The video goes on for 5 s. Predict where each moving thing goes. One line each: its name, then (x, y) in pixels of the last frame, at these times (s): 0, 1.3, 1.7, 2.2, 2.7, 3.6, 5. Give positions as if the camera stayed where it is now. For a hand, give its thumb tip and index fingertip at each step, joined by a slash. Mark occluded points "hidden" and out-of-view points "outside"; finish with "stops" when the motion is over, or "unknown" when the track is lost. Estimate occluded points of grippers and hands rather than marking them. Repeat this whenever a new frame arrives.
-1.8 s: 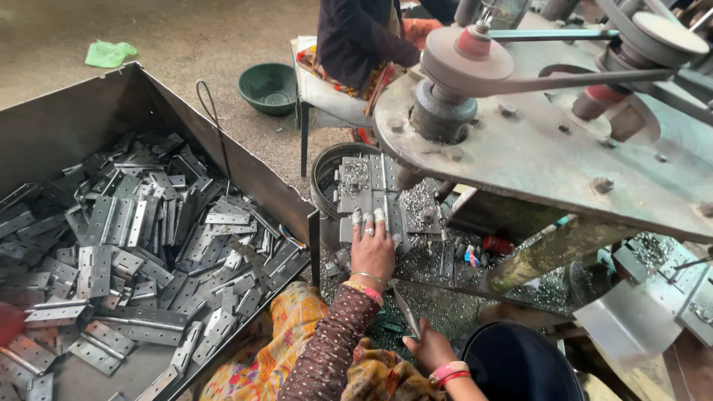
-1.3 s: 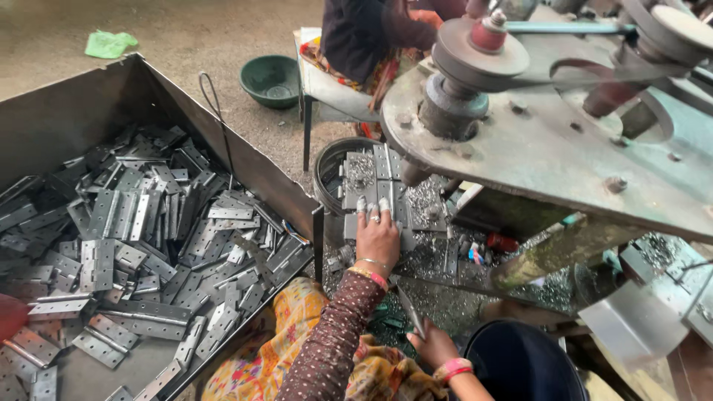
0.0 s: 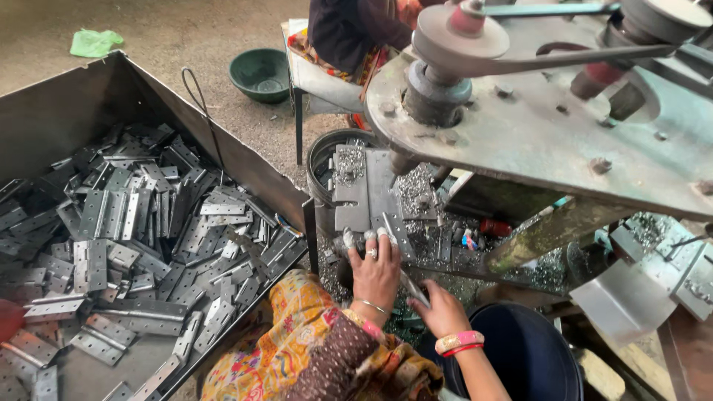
steel hinge: (390, 236) (380, 202) (379, 202) (378, 204) (375, 194) (375, 171) (375, 171)
steel hinge: (147, 315) (147, 315) (147, 315) (147, 315) (147, 315) (147, 315) (277, 223)
left hand: (392, 255)/(390, 241) (383, 223)/(377, 211) (387, 220)/(376, 207) (387, 220)/(376, 211) (377, 218)/(375, 207) (380, 224)/(382, 213) (289, 253)/(285, 238)
right hand: (408, 298)/(422, 282) (406, 312)/(420, 306) (407, 316)/(424, 305) (407, 320)/(423, 309) (408, 318)/(422, 311) (406, 316)/(416, 315) (408, 310)/(427, 302)

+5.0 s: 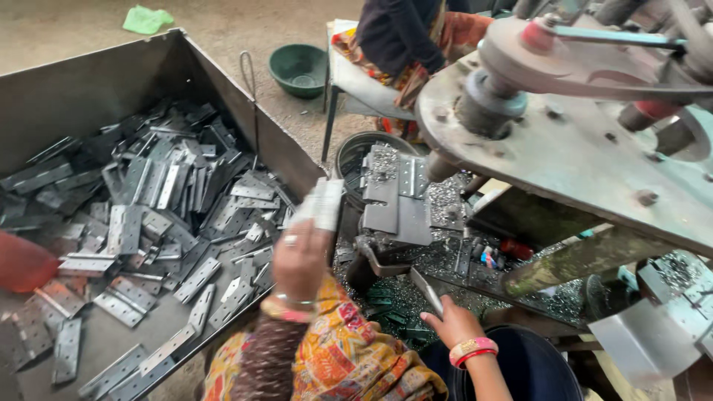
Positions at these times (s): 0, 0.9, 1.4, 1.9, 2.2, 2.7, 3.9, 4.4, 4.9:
steel hinge: (412, 176) (412, 176) (419, 160) hidden hidden hidden hidden hidden hidden
steel hinge: (321, 206) (421, 206) (419, 198) (415, 188) (416, 188) (416, 184) (425, 222) (424, 210) (426, 204)
metal drill press lever: (427, 292) (422, 307) (420, 309) (421, 306) (421, 303) (423, 302) (430, 294) (432, 294) (423, 306)
left hand: (322, 238)/(321, 223) (415, 233)/(410, 222) (419, 216)/(412, 204) (414, 211)/(409, 202) (410, 215)/(407, 208) (413, 211)/(408, 204) (422, 249)/(413, 229) (419, 231)/(414, 215) (419, 228)/(416, 211)
right hand: (424, 314)/(444, 310) (420, 328)/(433, 318) (420, 327)/(435, 322) (420, 325)/(432, 324) (420, 325)/(437, 327) (420, 323)/(437, 321) (427, 310)/(444, 296) (428, 309)/(443, 298) (420, 326)/(436, 311)

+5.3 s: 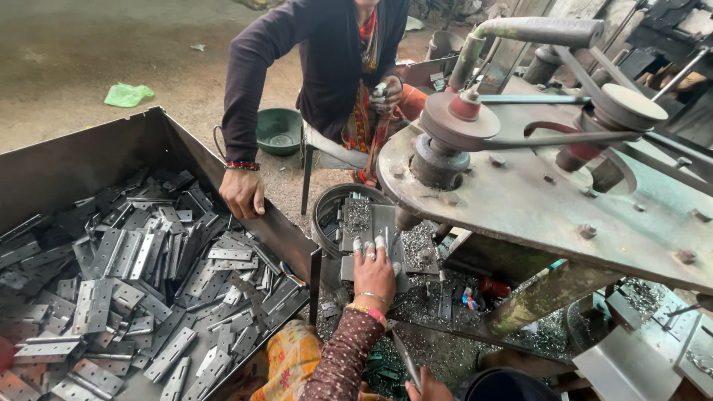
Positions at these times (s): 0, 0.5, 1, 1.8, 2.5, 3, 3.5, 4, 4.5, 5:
steel hinge: (387, 245) (387, 229) (385, 232) (384, 221) (385, 218) stops
steel hinge: hidden hidden hidden hidden hidden hidden (148, 331) (121, 342) (382, 255) (389, 252)
metal drill press lever: (404, 356) (405, 338) (406, 352) (404, 341) (411, 348) (425, 326) (439, 322) (429, 323) (418, 315) (424, 332)
left hand: (388, 264)/(384, 252) (386, 263)/(385, 258) (387, 262)/(383, 254) (385, 254)/(381, 245) (387, 251)/(384, 246) (302, 304)/(292, 284) (179, 326)/(141, 322) (142, 333)/(142, 337) (383, 286)/(385, 270) (393, 276)/(387, 266)
right hand: (404, 370)/(419, 357) (404, 351)/(419, 340) (403, 353)/(412, 340) (405, 367)/(419, 360) (410, 369)/(421, 360) (439, 330)/(444, 324) (461, 312)/(467, 305) (445, 316)/(447, 312) (434, 314)/(439, 310) (430, 315)/(433, 314)

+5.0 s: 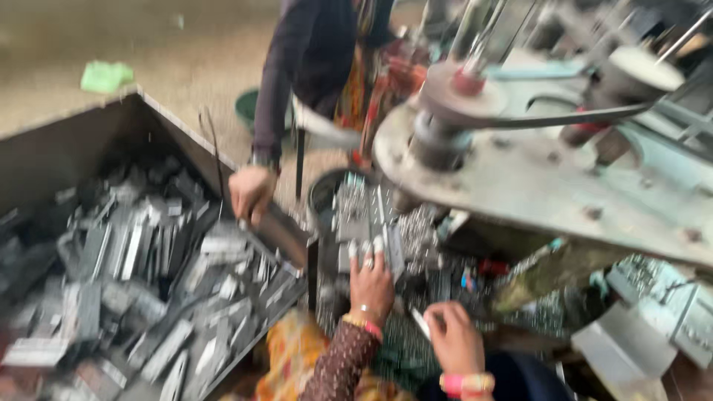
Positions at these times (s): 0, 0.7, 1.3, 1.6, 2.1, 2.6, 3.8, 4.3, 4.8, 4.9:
steel hinge: (381, 206) (381, 206) (382, 187) (388, 187) hidden hidden hidden hidden hidden hidden
steel hinge: (385, 244) (384, 235) (385, 224) (389, 224) (388, 218) (389, 208) (387, 244) stops
metal drill press lever: (422, 324) (400, 339) (413, 329) (410, 333) (409, 334) (410, 334) (417, 325) (419, 323) (410, 330) (412, 326)
left hand: (391, 268)/(384, 259) (391, 265)/(384, 254) (392, 247)/(385, 239) (391, 249)/(387, 236) (391, 238)/(388, 230) (390, 234)/(385, 228) (396, 260)/(381, 245) (401, 260)/(392, 241) (397, 264)/(390, 252) (399, 262)/(390, 253)
right hand: (427, 308)/(431, 306) (403, 365)/(415, 355) (415, 354)/(428, 348) (411, 355)/(426, 349) (414, 356)/(429, 343) (412, 357)/(426, 347) (429, 335)/(440, 315) (429, 335)/(439, 321) (415, 354)/(430, 347) (416, 351)/(431, 344)

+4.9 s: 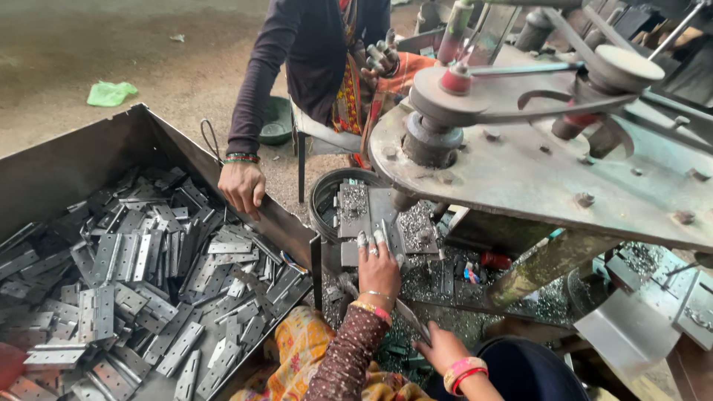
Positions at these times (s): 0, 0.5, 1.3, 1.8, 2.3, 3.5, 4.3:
steel hinge: (385, 237) (382, 227) (381, 219) (379, 210) (380, 206) stops
steel hinge: (96, 313) (96, 313) (96, 313) (96, 313) (96, 313) (112, 326) (349, 253)
metal drill press lever: (412, 321) (409, 317) (410, 330) (407, 330) (411, 336) (430, 304) (421, 316)
left hand: (394, 259)/(385, 250) (392, 251)/(381, 240) (385, 247)/(381, 243) (382, 243)/(377, 236) (387, 239)/(382, 233) (128, 338)/(125, 340) (385, 282)/(375, 263)
right hand: (417, 345)/(431, 337) (414, 345)/(428, 339) (409, 352)/(423, 337) (407, 352)/(421, 340) (410, 354)/(425, 340) (445, 296)/(450, 287) (426, 314)/(431, 307)

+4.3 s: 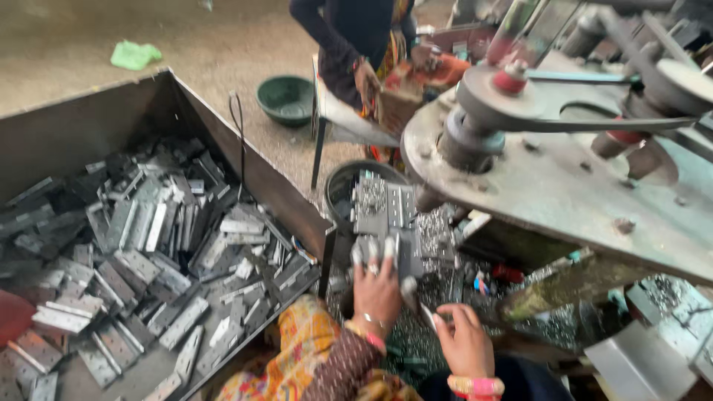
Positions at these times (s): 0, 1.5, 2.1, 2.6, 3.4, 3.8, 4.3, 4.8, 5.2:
steel hinge: (400, 206) (396, 187) hidden hidden hidden hidden hidden hidden hidden
steel hinge: (379, 252) (400, 225) (400, 213) (403, 203) (419, 280) (410, 248) (406, 237) (403, 236) (401, 217)
metal drill press lever: (431, 321) (419, 326) (412, 333) (411, 331) (421, 329) (419, 324) (419, 320) (415, 327) (412, 321)
left hand: (401, 282)/(392, 261) (406, 245)/(396, 233) (402, 236)/(398, 226) (398, 231)/(396, 228) (412, 288)/(412, 274) (406, 259)/(403, 236) (416, 257)/(399, 236) (409, 249)/(396, 235) (404, 243)/(397, 234)
right hand: (437, 320)/(442, 313) (420, 349)/(434, 342) (410, 356)/(421, 357) (410, 352)/(420, 354) (432, 329)/(448, 313) (434, 330)/(447, 315) (431, 334)/(443, 321) (417, 348)/(430, 340) (413, 348)/(423, 343)

